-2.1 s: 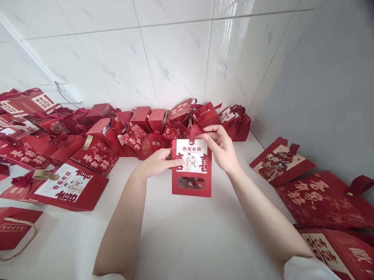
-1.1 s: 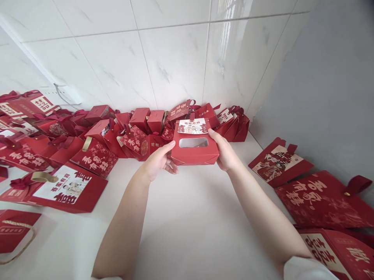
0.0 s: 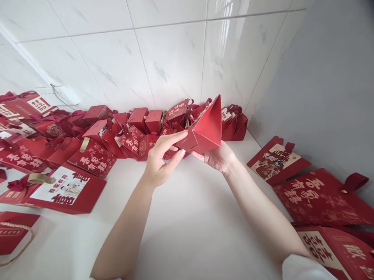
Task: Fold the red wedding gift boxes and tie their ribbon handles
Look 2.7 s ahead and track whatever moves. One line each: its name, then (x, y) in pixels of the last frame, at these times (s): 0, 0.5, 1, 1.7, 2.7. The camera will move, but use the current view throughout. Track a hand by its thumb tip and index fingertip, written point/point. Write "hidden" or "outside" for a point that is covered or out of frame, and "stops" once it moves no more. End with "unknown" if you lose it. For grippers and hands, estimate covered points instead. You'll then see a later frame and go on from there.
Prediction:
red gift box with white couple label and window: (203, 128) (186, 136) (192, 135) (191, 151) (180, 196)
left hand: (185, 153)/(187, 135) (181, 151)/(166, 126) (188, 151)/(170, 120) (163, 137)/(167, 131) (180, 179)/(163, 154)
right hand: (204, 135)/(195, 132) (208, 127)/(199, 123) (211, 130)/(202, 131) (203, 135)/(196, 135) (198, 186)/(191, 185)

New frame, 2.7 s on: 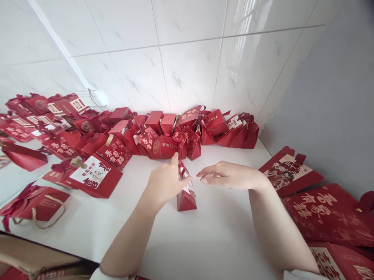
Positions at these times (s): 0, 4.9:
right hand: (204, 182)/(197, 182) (180, 200)/(175, 203)

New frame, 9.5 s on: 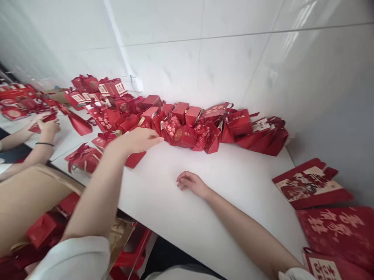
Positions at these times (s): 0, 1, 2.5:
red floral gift box with gold characters: (210, 138) (221, 156) (212, 177)
left hand: (162, 140)/(153, 140) (197, 154)/(199, 150) (208, 162)/(205, 161)
right hand: (181, 178)/(180, 180) (235, 159)/(228, 156) (217, 166)/(216, 166)

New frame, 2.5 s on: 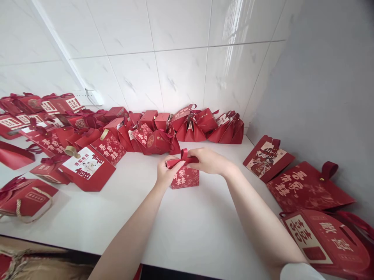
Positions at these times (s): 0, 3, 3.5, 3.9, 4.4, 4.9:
red floral gift box with gold characters: (185, 173) (192, 165) (192, 164) (181, 159) stops
left hand: (183, 162)/(180, 163) (181, 162)/(188, 160) (184, 163)/(186, 161) (176, 162)/(175, 157) (173, 167)/(169, 164) (175, 167)/(173, 167)

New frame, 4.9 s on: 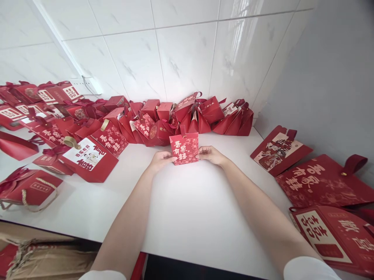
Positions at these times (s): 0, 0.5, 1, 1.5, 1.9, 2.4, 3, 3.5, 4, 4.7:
left hand: (178, 158)/(176, 159) (178, 162)/(175, 161) (177, 154)/(174, 150) (180, 155)/(178, 154) (177, 153)/(176, 153) (175, 149)/(176, 148) (176, 150)/(178, 150) (176, 150)/(178, 151) (177, 154)/(179, 148) (188, 156)/(175, 141)
right hand: (196, 157)/(198, 155) (199, 161)/(199, 156) (203, 143)/(203, 142) (197, 149)/(197, 146) (196, 146)/(196, 147) (195, 143)/(197, 149) (198, 142)/(199, 151) (198, 142)/(202, 152) (199, 144)/(203, 153) (199, 147)/(200, 153)

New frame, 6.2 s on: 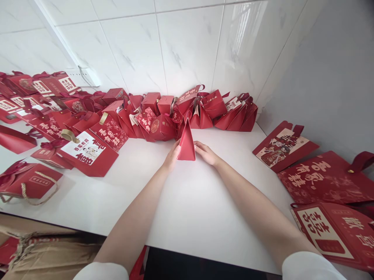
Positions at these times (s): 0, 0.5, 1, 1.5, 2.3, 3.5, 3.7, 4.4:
red floral gift box with gold characters: (187, 143) (187, 143) (197, 148) (186, 144) (186, 142) (191, 141) (190, 140) (188, 143)
left hand: (180, 144)/(184, 138) (179, 144)/(185, 137) (193, 157)/(195, 143) (172, 142)/(178, 147) (178, 144)/(178, 142) (190, 153)/(180, 136) (189, 152)/(183, 136) (183, 144)/(190, 143)

